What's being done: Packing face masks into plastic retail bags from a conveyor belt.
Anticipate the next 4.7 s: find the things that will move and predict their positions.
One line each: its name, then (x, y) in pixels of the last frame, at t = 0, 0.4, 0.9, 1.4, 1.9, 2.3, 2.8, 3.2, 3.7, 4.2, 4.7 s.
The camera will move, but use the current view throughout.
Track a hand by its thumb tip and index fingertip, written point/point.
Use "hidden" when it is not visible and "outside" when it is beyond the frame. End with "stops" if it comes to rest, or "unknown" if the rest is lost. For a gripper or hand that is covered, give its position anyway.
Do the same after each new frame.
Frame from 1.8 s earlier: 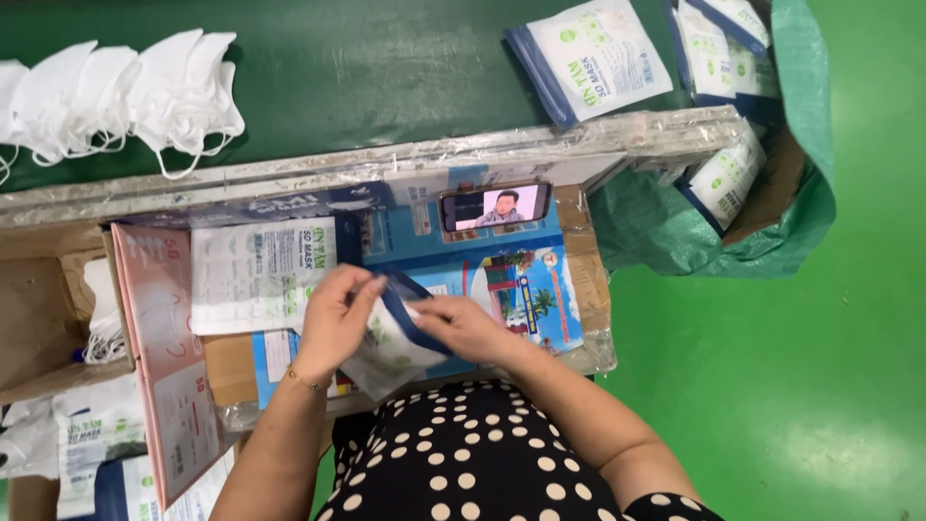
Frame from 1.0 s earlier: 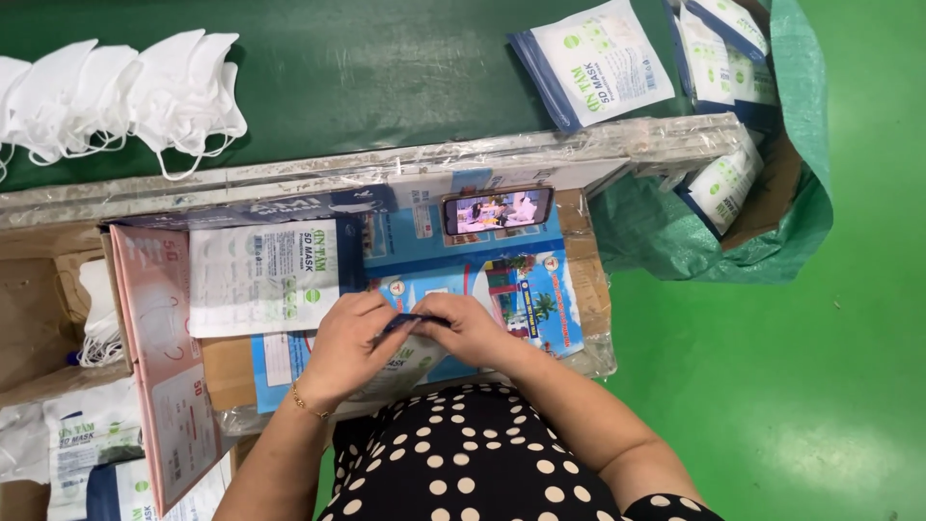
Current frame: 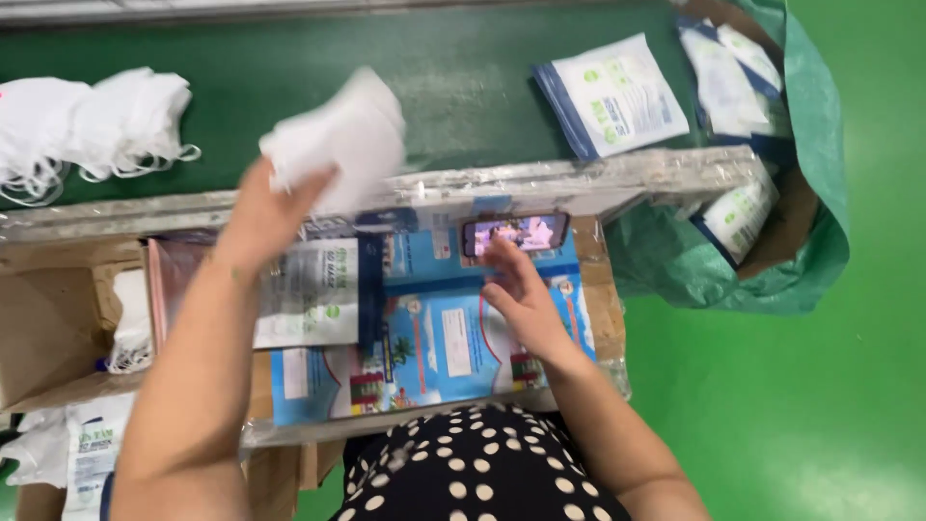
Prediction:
white and navy mask bag: (597, 202) (741, 82) stops
white and navy mask bag: hidden hidden hidden (289, 285) (294, 291) (374, 280) (412, 348) (411, 370) (393, 377) (399, 335) (572, 127)
stack of white masks: (340, 145) (426, 311) (432, 326) (558, 400) (430, 345) (449, 301) (434, 333) hidden hidden hidden hidden
stack of white masks: (133, 123) (133, 123) (133, 123) (133, 123) (133, 123) (133, 123) (133, 123) (133, 123) (133, 123) (133, 123) (227, 87)
left hand: (328, 177)/(330, 160) (410, 328)/(398, 261) (415, 329)/(425, 275) (370, 301)/(362, 278) (361, 283)/(348, 293) (409, 318)/(394, 322) (408, 312)/(407, 300) (415, 327)/(406, 308) (403, 344)/(401, 339) (375, 291)/(374, 286) (245, 121)/(228, 79)
right hand: (489, 286)/(494, 243) (438, 326)/(438, 279) (430, 331)/(421, 299) (504, 336)/(479, 336) (444, 356)/(435, 337) (441, 307)/(445, 288) (433, 361)/(423, 346) (432, 357)/(430, 355) (425, 368)/(415, 346) (465, 322)/(456, 315) (513, 273)/(502, 250)

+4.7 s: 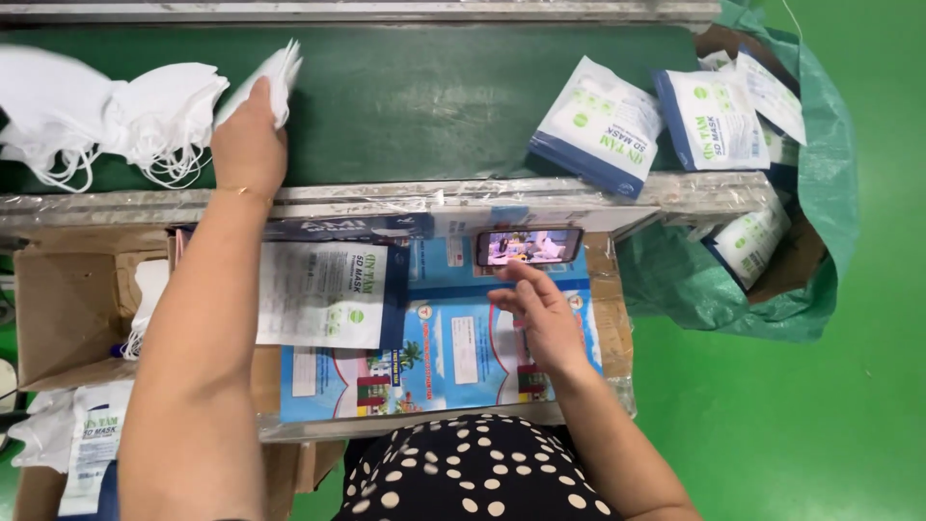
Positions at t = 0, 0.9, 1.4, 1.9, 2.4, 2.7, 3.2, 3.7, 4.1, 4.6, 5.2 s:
white and navy mask bag: hidden (317, 292) (317, 292) (317, 292) (311, 295) (374, 301) (384, 312) (415, 345) (416, 382) (519, 214) (573, 121)
stack of white masks: (265, 87) (443, 330) (458, 332) (570, 352) (440, 324) (409, 340) (447, 327) hidden hidden hidden hidden
left hand: (273, 122)/(260, 81) (415, 332)/(433, 287) (442, 350)/(463, 291) (386, 314)/(375, 299) (384, 294)/(379, 286) (404, 319)/(391, 320) (421, 336)/(417, 340) (374, 297)/(372, 304) (419, 354)/(420, 345) (387, 302)/(365, 263) (355, 286)/(336, 240)
right hand: (525, 284)/(514, 260) (446, 343)/(448, 302) (438, 354)/(447, 303) (471, 317)/(472, 310) (464, 341)/(445, 322) (421, 345)/(432, 314) (435, 349)/(430, 343) (427, 381)/(420, 327) (434, 356)/(432, 350) (566, 252)/(537, 245) (462, 318)/(459, 309)

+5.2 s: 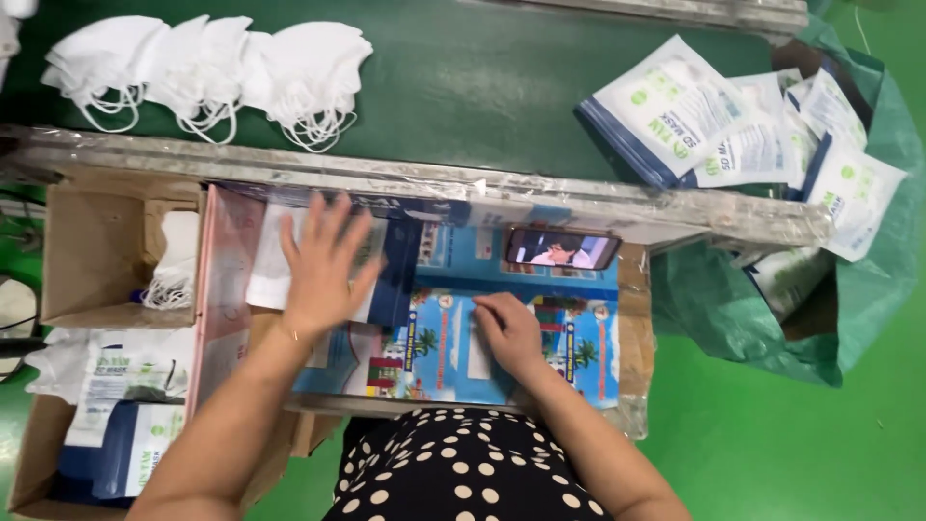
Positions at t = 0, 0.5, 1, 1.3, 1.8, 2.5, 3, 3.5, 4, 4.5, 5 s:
white and navy mask bag: hidden (324, 265) (324, 265) (324, 265) (324, 265) (356, 270) (394, 283) (435, 341) (418, 361) (430, 352) (643, 105)
stack of white masks: (311, 75) (392, 65) (454, 297) (458, 316) (481, 358) (425, 337) (463, 307) hidden hidden hidden hidden
stack of white masks: (203, 69) (203, 69) (203, 69) (203, 69) (203, 69) (203, 69) (203, 69) (203, 69) (203, 69) (203, 69) (315, 66)
left hand: (378, 264)/(366, 216) (367, 93)/(364, 66) (426, 311)/(401, 242) (440, 327)/(460, 275) (389, 290)/(388, 255) (424, 314)/(408, 301) (437, 323)/(428, 322) (428, 317)/(432, 316) (422, 330)/(424, 321) (414, 305)/(413, 301) (329, 103)/(296, 56)
right hand: (479, 311)/(477, 301) (479, 317)/(477, 304) (476, 313)/(485, 282) (445, 342)/(458, 288) (520, 332)/(494, 330) (437, 345)/(450, 313) (446, 335)/(441, 329) (432, 362)/(438, 352) (447, 354)/(444, 343) (463, 337)/(466, 332) (480, 317)/(473, 300)

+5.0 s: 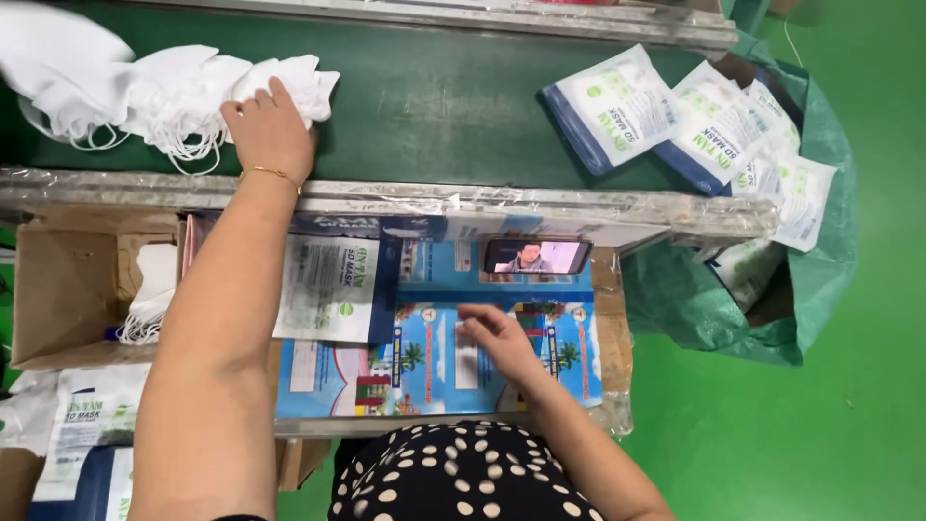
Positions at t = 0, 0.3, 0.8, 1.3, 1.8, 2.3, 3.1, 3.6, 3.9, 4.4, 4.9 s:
white and navy mask bag: (333, 289) (333, 289) (333, 289) (333, 289) (305, 282) (369, 289) (400, 300) (420, 354) (410, 355) (408, 370) (417, 349)
stack of white masks: (289, 90) (425, 201) (441, 313) (448, 314) (449, 304) (422, 335) (471, 307) (450, 348) hidden hidden hidden
left hand: (304, 125)/(269, 81) (401, 228)/(404, 206) (429, 343)/(445, 269) (395, 309)/(403, 274) (387, 294)/(374, 273) (424, 331)/(413, 317) (448, 346)/(432, 348) (427, 329)/(428, 323) (397, 302)/(393, 302) (409, 334)/(408, 323) (386, 307)/(393, 306)
right hand: (468, 325)/(459, 310) (494, 304)/(495, 261) (445, 353)/(464, 284) (481, 332)/(461, 312) (468, 317)/(471, 292) (434, 334)/(443, 308) (455, 316)/(461, 302) (434, 372)/(431, 358) (427, 361)/(425, 340) (433, 362)/(432, 330) (468, 337)/(462, 333)

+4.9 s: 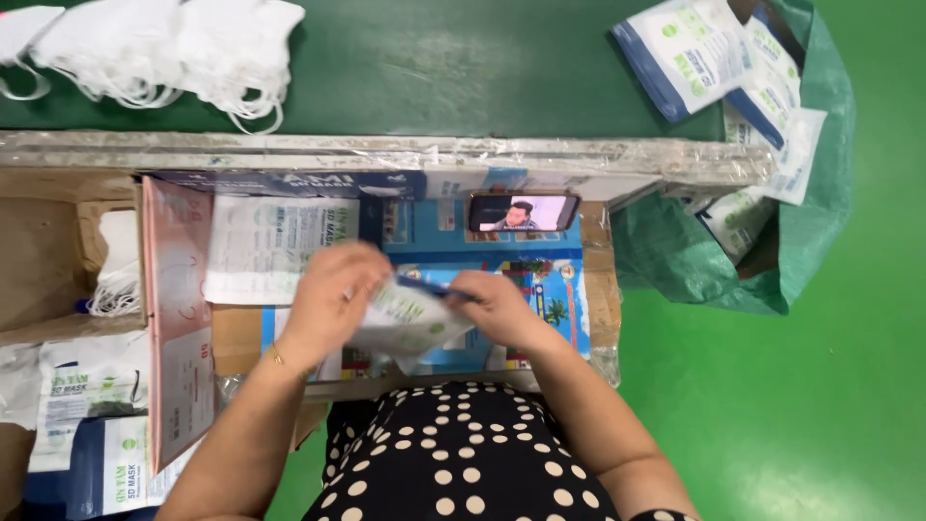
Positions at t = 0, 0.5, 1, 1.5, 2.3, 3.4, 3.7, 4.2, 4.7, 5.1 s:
white and navy mask bag: (409, 318) (623, 98) stops
white and navy mask bag: hidden (305, 249) (305, 249) (305, 249) (298, 252) (396, 267) (440, 318) (448, 333) (449, 343) (428, 332)
stack of white masks: (239, 55) (262, 32) (437, 256) (435, 291) (441, 280) (457, 278) (452, 300) hidden hidden hidden
left hand: (375, 276)/(383, 275) (255, 62)/(242, 24) (411, 278)/(404, 231) (420, 304)/(436, 246) (378, 273)/(368, 245) (433, 295)/(418, 298) (421, 277)/(421, 273) (420, 300)/(416, 286) (431, 316)/(432, 305) (408, 305)/(406, 300)
right hand: (462, 305)/(455, 301) (478, 276)/(464, 267) (459, 274)/(463, 240) (429, 318)/(431, 270) (465, 297)/(447, 267) (445, 295)/(444, 280) (439, 326)/(431, 304) (440, 324)/(437, 306) (442, 318)/(439, 305) (447, 322)/(460, 318)

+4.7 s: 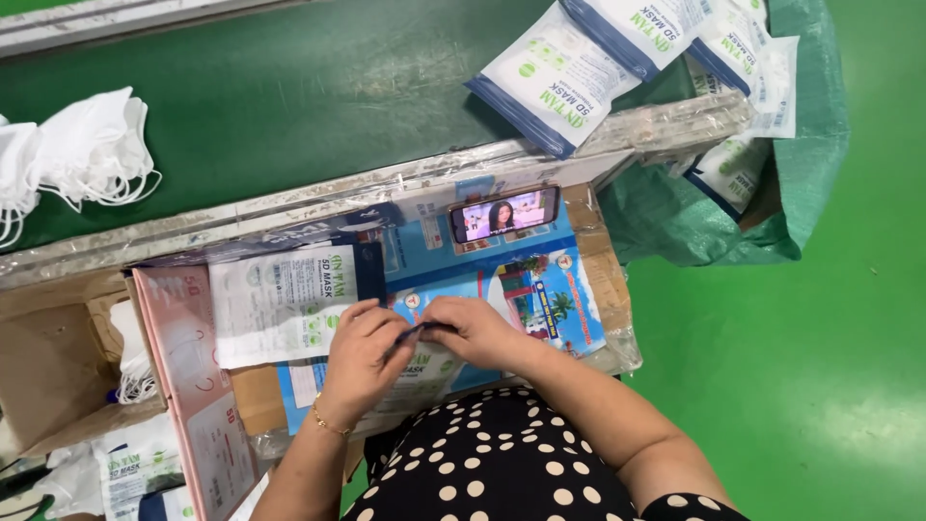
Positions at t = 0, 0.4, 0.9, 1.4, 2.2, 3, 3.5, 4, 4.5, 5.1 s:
white and navy mask bag: (412, 373) (395, 364) (505, 116) (522, 79) stops
white and navy mask bag: hidden hidden (244, 319) (244, 319) (244, 319) (264, 312) (277, 314) (308, 338) (367, 362) (362, 387)
stack of white masks: (94, 148) (94, 148) (138, 129) (371, 254) (419, 319) (442, 271) (398, 372) (425, 306) hidden hidden
left hand: (411, 340)/(411, 329) (385, 334)/(383, 330) (237, 165)/(142, 98) (357, 285)/(361, 256) (411, 346)/(408, 277) (371, 313)/(364, 306) (364, 302)/(352, 309) (404, 332)/(393, 337) (375, 319)/(373, 317) (395, 346)/(394, 341)
right hand: (425, 338)/(420, 327) (431, 341)/(446, 334) (492, 241)/(476, 233) (441, 295)/(439, 227) (416, 347)/(417, 294) (448, 296)/(445, 274) (417, 372)/(405, 344) (416, 331)/(414, 330) (417, 353)/(409, 343) (411, 341)/(405, 334)

